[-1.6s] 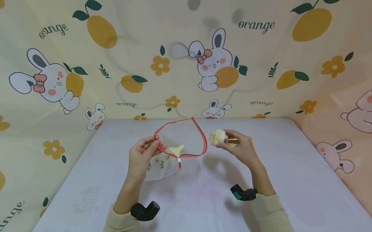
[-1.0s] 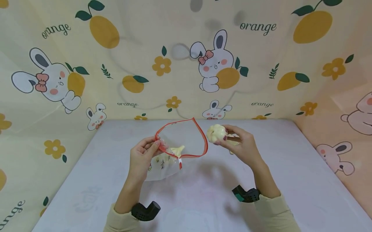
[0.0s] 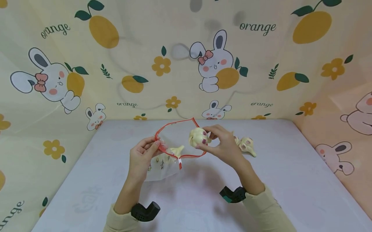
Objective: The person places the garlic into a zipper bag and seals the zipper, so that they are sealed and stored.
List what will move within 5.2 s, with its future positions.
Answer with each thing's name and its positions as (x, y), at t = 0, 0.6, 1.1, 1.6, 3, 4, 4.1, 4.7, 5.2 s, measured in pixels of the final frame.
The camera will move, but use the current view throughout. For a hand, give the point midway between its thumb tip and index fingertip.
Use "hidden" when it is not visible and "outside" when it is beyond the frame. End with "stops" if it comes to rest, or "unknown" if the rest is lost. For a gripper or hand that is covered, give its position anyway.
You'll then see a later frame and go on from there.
garlic bulb: (198, 137) (192, 137) (182, 148) (182, 148) stops
right hand: (202, 139) (196, 138) (204, 139) (223, 136) (250, 139) (250, 143) (250, 143) (251, 143) (253, 141)

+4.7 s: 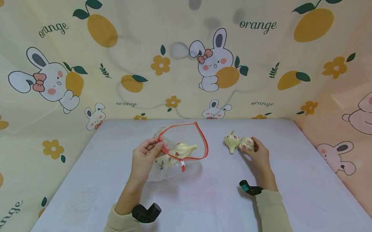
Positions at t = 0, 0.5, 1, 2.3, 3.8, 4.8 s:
garlic bulb: (246, 144) (248, 143) (250, 138) (238, 132) (214, 139) (198, 144)
right hand: (251, 143) (253, 141) (255, 137) (241, 131) (217, 139) (203, 144)

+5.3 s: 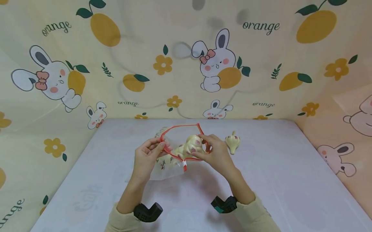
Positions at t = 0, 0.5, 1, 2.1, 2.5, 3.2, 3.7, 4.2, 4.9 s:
clear zipper bag with red seal: (176, 152) (176, 153) (176, 153) (167, 147) stops
garlic bulb: (194, 144) (188, 142) (188, 140) (163, 136) stops
left hand: (168, 142) (167, 142) (166, 141) (153, 137) (153, 136) (155, 137) stops
right hand: (197, 145) (194, 144) (201, 144) (204, 141) (204, 140) (227, 134) (235, 134) (239, 136) (238, 139)

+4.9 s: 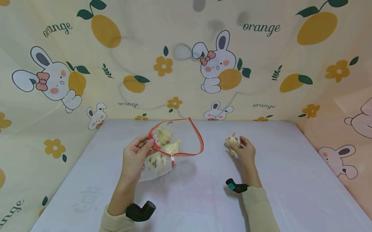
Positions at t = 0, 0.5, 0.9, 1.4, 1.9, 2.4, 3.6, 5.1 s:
garlic bulb: (233, 143) (233, 144) (233, 143) (232, 143) (232, 137) (232, 136) (224, 131) (213, 130)
right hand: (239, 141) (239, 143) (239, 143) (237, 141) (238, 137) (238, 135) (230, 132) (220, 131)

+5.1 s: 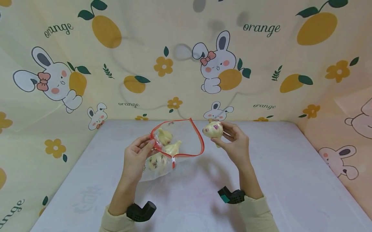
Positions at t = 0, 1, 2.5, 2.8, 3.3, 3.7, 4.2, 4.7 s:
garlic bulb: (213, 130) (195, 139) (174, 151) (175, 152) (178, 152) (179, 152) (180, 153) (182, 154)
left hand: (157, 139) (158, 140) (159, 139) (159, 139) (158, 139) (159, 140) (160, 140) (165, 142)
right hand: (220, 131) (201, 140) (188, 142) (201, 144) (211, 148) (208, 151) (204, 155) (206, 154)

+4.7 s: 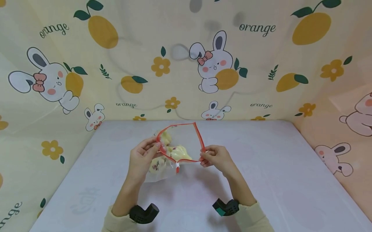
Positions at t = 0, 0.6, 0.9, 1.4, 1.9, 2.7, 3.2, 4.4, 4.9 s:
clear zipper bag with red seal: (172, 153) (170, 155) (170, 157) (170, 158) (170, 159) (173, 160) stops
left hand: (163, 142) (175, 147) (180, 150) (186, 152) (195, 159) (204, 165) (206, 167) (210, 167) (209, 179)
right hand: (204, 153) (207, 152) (207, 151) (208, 150) (209, 150) (210, 151) (212, 153) (218, 155) (219, 163)

